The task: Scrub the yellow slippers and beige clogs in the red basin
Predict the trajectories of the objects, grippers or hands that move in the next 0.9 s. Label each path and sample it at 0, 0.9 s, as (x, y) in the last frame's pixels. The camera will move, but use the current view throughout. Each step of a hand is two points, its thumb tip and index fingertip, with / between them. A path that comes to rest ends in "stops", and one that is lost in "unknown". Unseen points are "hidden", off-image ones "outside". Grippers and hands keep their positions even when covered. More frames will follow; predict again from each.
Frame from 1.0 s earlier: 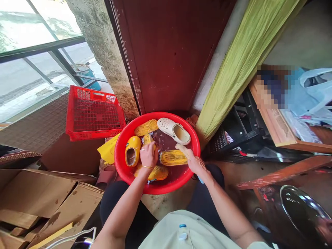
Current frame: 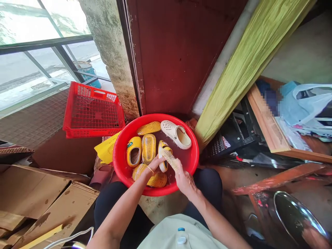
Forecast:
scrub brush with blue handle: (172, 161) (170, 168)
left hand: (168, 158)/(167, 154) (156, 149)/(163, 151)

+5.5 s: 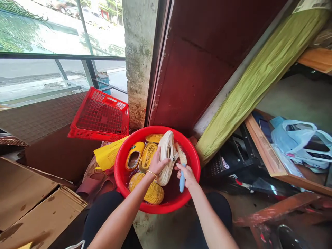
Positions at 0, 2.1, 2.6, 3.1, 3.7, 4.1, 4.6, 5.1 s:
scrub brush with blue handle: (183, 165) (175, 157) (158, 167) (183, 164) (183, 167) (185, 168) (186, 165) (179, 165)
beige clog: (166, 157) hidden (166, 161) (166, 164) (171, 165) (172, 166) (171, 160) (165, 163)
right hand: (178, 163)/(179, 165) (175, 167)/(176, 157) (164, 176)/(164, 163) (183, 161)/(186, 159) (185, 157)/(185, 157) (181, 158)/(185, 155) (183, 155)/(183, 152) (178, 152)/(178, 148)

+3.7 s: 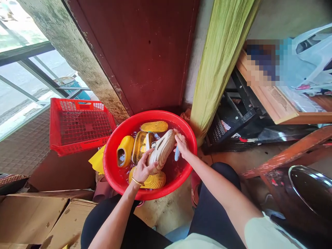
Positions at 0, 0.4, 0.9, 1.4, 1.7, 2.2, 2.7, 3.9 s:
scrub brush with blue handle: (177, 147) (177, 147) (177, 144) (170, 147) (169, 134) (161, 149) (165, 158) (174, 146)
beige clog: (161, 150) (161, 151) (159, 145) (152, 151) (145, 145) (147, 145) (146, 145) (142, 142)
left hand: (159, 163)/(155, 152) (171, 175)/(171, 161) (155, 162)/(152, 151) (142, 151)/(150, 149) (139, 145)/(145, 140) (143, 145)/(150, 142) (145, 146)/(146, 143) (140, 145)/(134, 141)
right hand: (175, 137)/(179, 136) (169, 139)/(175, 134) (170, 136)/(171, 132) (163, 135)/(164, 130) (166, 138)/(172, 126) (160, 154)/(156, 145) (155, 154)/(153, 148) (177, 151)/(173, 140)

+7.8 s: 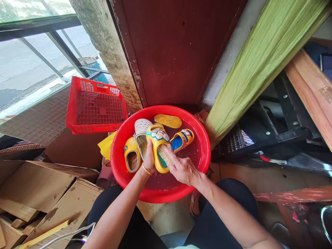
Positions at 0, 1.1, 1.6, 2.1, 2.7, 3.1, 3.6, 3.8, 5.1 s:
scrub brush with blue handle: (168, 158) (176, 132) (189, 136) (174, 140) (170, 145) (169, 145) (167, 144) (187, 133) (192, 144)
beige clog: (143, 133) (143, 133) (143, 133) (143, 133) (161, 142) (164, 143) (164, 145) (167, 142) (167, 142)
yellow slipper with green insole: hidden (160, 146) (143, 138) (145, 145) (147, 151) (151, 153) (151, 157) (147, 150) (147, 150)
right hand: (169, 165)/(165, 148) (178, 149)/(177, 135) (187, 145)/(186, 135) (174, 153)/(171, 142) (173, 160)/(166, 148) (171, 160)/(165, 148) (170, 157)/(165, 144) (181, 143)/(183, 129) (193, 157)/(188, 147)

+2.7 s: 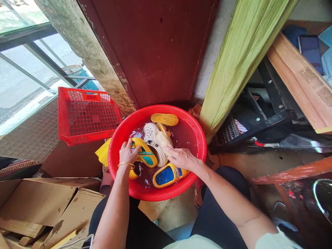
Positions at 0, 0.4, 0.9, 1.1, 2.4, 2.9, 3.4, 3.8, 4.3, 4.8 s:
scrub brush with blue handle: (165, 143) (165, 144) (163, 143) (180, 130) (188, 140) (187, 137) (166, 156) (170, 146) (176, 140) (169, 150)
yellow slipper with green insole: (144, 152) (148, 154) (148, 158) (142, 152) stops
yellow slipper with green insole: (164, 119) (164, 119) (164, 119) (164, 119) (169, 118) (162, 111) (162, 153) (156, 160) (151, 158) (152, 159)
left hand: (139, 147)/(132, 139) (144, 148)/(139, 143) (148, 146)/(146, 143) (161, 141)/(158, 134) (165, 116)/(159, 117) (154, 115)/(151, 114) (147, 155)/(151, 150) (145, 163)/(151, 157) (154, 168)/(151, 160) (157, 173)/(154, 162)
right hand: (170, 158)/(162, 148) (169, 158)/(162, 147) (167, 155)/(161, 144) (176, 140)/(177, 127) (190, 152)/(185, 143) (188, 149)/(184, 140) (165, 178)/(163, 161) (168, 164)/(166, 150) (173, 154)/(173, 140) (168, 161)/(164, 148)

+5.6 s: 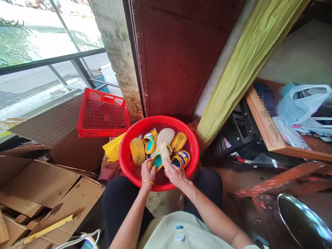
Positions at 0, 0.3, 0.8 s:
scrub brush with blue handle: (165, 156) (175, 150) (176, 150)
right hand: (168, 169)/(165, 158) (172, 158)/(172, 150) (174, 160)/(174, 151)

